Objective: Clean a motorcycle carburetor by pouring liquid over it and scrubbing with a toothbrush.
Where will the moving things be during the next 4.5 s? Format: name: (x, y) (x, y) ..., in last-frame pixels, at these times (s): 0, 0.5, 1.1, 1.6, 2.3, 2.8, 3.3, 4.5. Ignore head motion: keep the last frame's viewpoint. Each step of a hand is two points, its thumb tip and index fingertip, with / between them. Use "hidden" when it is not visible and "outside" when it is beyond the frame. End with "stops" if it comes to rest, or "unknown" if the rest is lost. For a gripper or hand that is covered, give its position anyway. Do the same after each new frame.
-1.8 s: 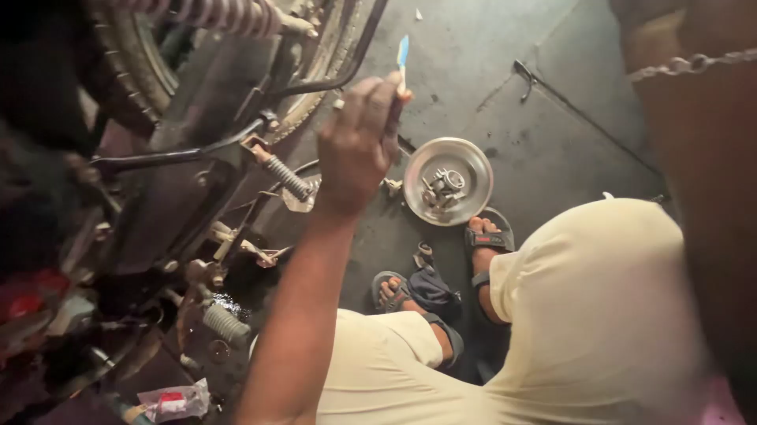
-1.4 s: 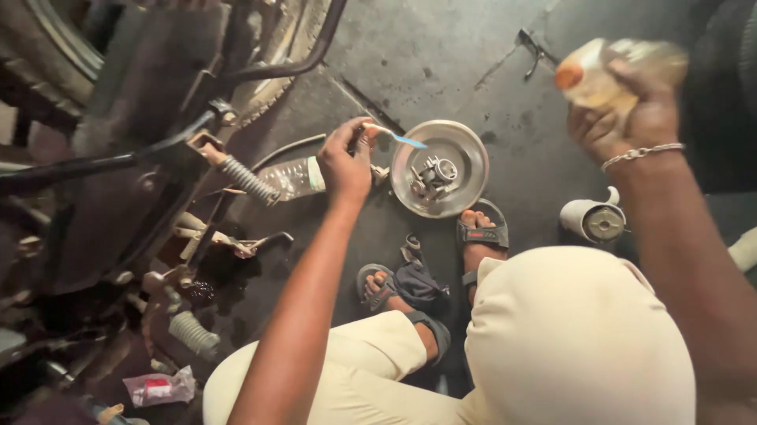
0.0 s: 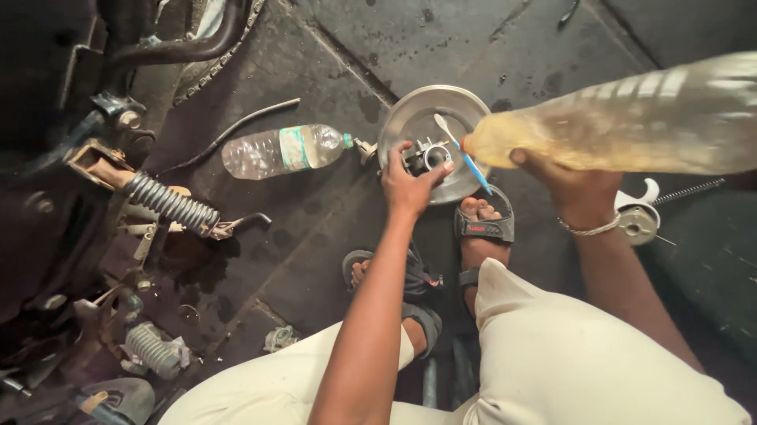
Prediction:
orange-capped plastic bottle of yellow liquid: (621, 124) (605, 123) (609, 125) (596, 94) (562, 108) (555, 117) (550, 121) (547, 126)
left hand: (449, 166)/(407, 144) (449, 164)/(410, 126) (448, 161)/(406, 123) (439, 166)/(395, 125) (393, 147)/(407, 146) (396, 141)/(405, 147) (396, 137)/(406, 142) (388, 132)/(399, 137)
right hand: (515, 159)/(538, 132) (507, 160)/(513, 142) (509, 162)/(519, 141) (533, 136)/(555, 110) (507, 142)/(546, 114) (498, 152)/(536, 124) (500, 148)/(544, 112) (489, 160)/(498, 141)

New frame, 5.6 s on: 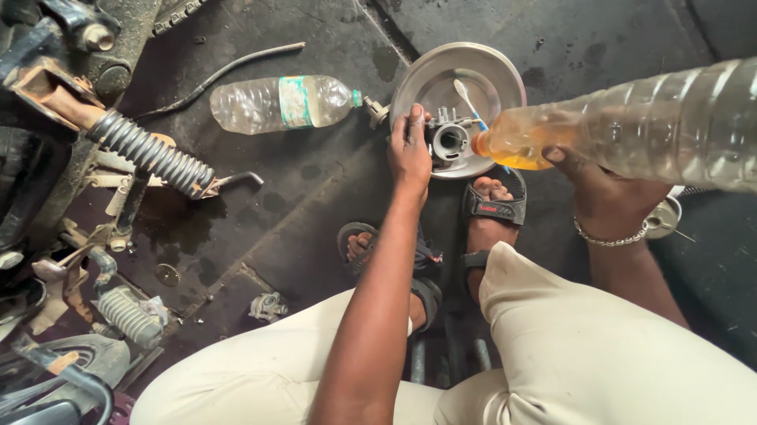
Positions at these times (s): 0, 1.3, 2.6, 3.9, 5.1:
orange-capped plastic bottle of yellow liquid: (627, 128) (656, 133) (688, 125) (681, 126) (714, 76)
metal carburetor: (448, 138) (458, 147) (468, 157) (457, 154) (444, 159)
left hand: (415, 108)/(429, 118) (431, 116)/(441, 117) (453, 132)/(457, 120) (436, 129)/(439, 119) (406, 121)/(450, 132)
right hand: (544, 156)/(584, 126) (558, 153)/(606, 124) (572, 154)/(632, 117) (576, 163)/(635, 123) (740, 64)/(672, 65)

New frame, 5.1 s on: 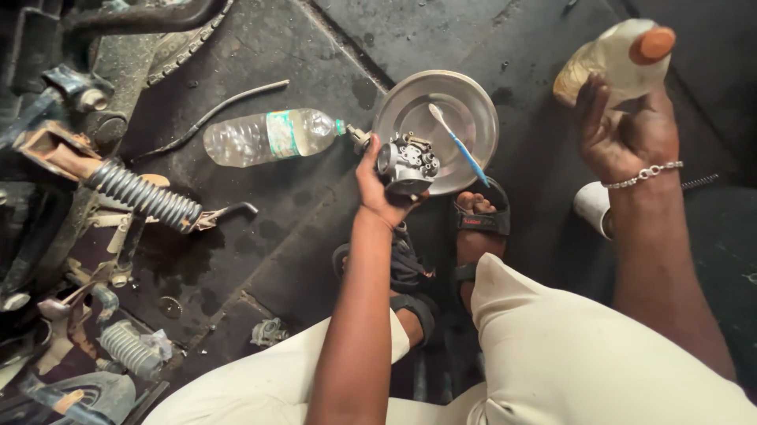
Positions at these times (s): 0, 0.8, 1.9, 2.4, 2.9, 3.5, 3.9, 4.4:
blue and white toothbrush: (459, 144) (459, 144) (440, 152) (475, 157) outside (292, 378) (260, 372) (281, 288)
orange-capped plastic bottle of yellow liquid: (613, 65) (639, 74) (733, 269) stops
metal carburetor: (408, 164) (402, 164) (377, 162) (399, 141) (138, 335) (44, 382) (94, 324) (114, 265)
left hand: (369, 133)/(411, 139) (376, 132)/(406, 145) (344, 127)/(384, 138) (352, 103)/(404, 106) outside/(40, 289) outside outside/(6, 275) outside/(11, 206)
right hand: (657, 53)/(599, 60) (650, 68)/(600, 73) (458, 189)/(449, 154) (474, 177)/(470, 160) unknown

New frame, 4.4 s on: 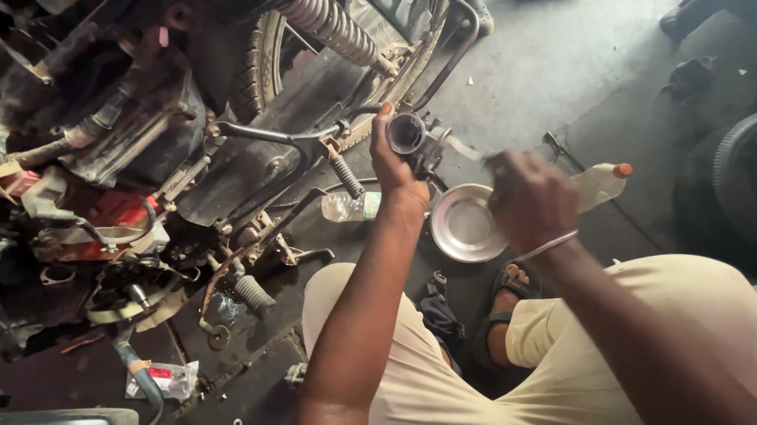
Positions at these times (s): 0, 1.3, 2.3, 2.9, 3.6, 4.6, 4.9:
blue and white toothbrush: (478, 157) (534, 136) outside outside (492, 180) (481, 177) (483, 178)
metal carburetor: (416, 142) (402, 154) outside (427, 119) (451, 160) (418, 163) (431, 131)
left hand: (381, 108)/(400, 114) (375, 115)/(399, 123) outside (396, 70)/(415, 99) (417, 121)/(439, 126) (395, 166)/(411, 160) (396, 118)/(419, 107)
right hand: (488, 172)/(487, 167) (534, 151)/(549, 149) outside outside (516, 191)/(511, 175) (494, 185)/(501, 181) (498, 189)/(491, 203)

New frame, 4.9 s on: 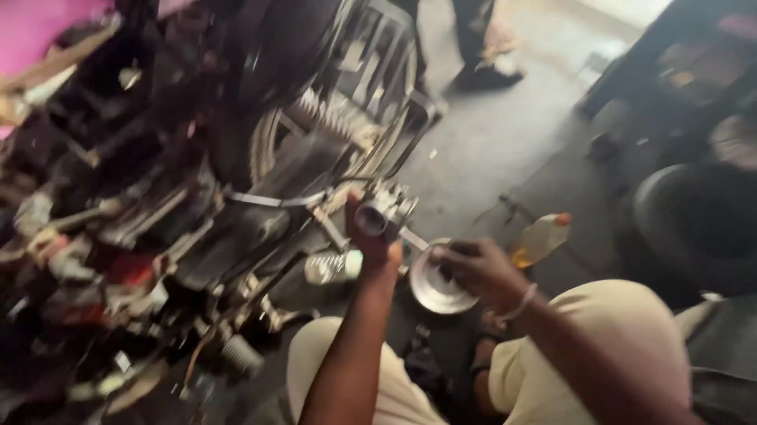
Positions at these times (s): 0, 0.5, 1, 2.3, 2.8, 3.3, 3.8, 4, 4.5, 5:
blue and white toothbrush: (423, 246) (427, 225) (426, 230) (449, 222) (430, 238) (450, 234) (466, 216) (458, 223) (454, 224) (444, 221)
metal carburetor: (383, 210) (398, 223) (399, 221) (397, 214) (392, 212) (412, 220) (362, 216) (375, 207) (378, 208) (389, 205)
left hand: (353, 202)/(372, 192) (369, 195)/(397, 205) (369, 196)/(395, 206) (412, 199)/(387, 195) (407, 201)/(375, 189) (434, 221)/(398, 196) (321, 201)/(353, 193) (326, 193)/(367, 186) (341, 199)/(375, 192) (369, 197)/(392, 193)
right hand: (436, 253)/(434, 266) (438, 226)/(445, 224) (437, 230)/(441, 234) (457, 222)/(464, 222) (441, 248)/(443, 259) (443, 234)/(451, 235) (476, 223)/(484, 219) (469, 237)/(469, 228) (465, 232)/(467, 226) (454, 230)/(456, 227)

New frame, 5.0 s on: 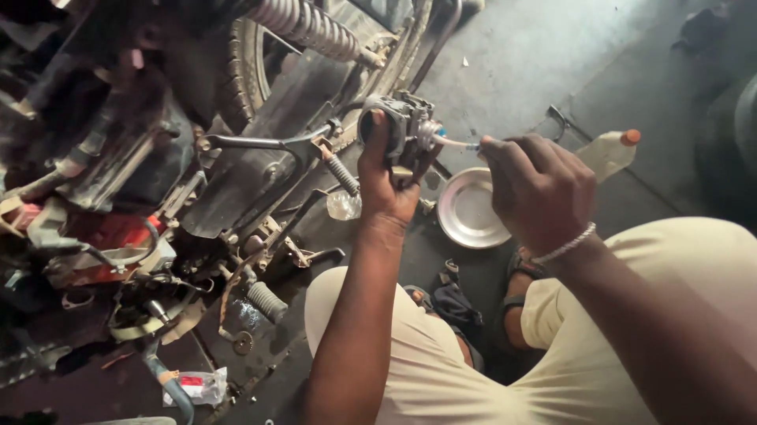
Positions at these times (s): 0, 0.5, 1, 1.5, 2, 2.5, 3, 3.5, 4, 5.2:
blue and white toothbrush: (467, 145) (477, 145) (508, 133) (485, 157) (447, 173) (470, 147) (456, 158) (456, 154) (446, 186) (491, 150)
metal carburetor: (399, 128) (403, 131) (398, 136) (419, 147) (405, 139) (403, 139) (372, 136) (377, 144) (391, 129) (397, 155)
left hand: (370, 118)/(403, 110) (378, 119)/(401, 111) (357, 122)/(419, 117) (393, 121)/(429, 131) (408, 131)/(408, 123) (398, 124)/(419, 132) (354, 125)/(375, 114) (353, 136)/(381, 130) (377, 152)/(388, 117) (373, 174)/(394, 139)
right hand: (482, 157)/(483, 153) (491, 158)/(489, 154) (521, 155)/(515, 150) (508, 160)/(499, 150) (466, 181)/(465, 184) (491, 162)/(476, 147) (484, 170)/(475, 175) (482, 160)/(478, 149) (472, 183)/(472, 193) (510, 156)/(510, 149)

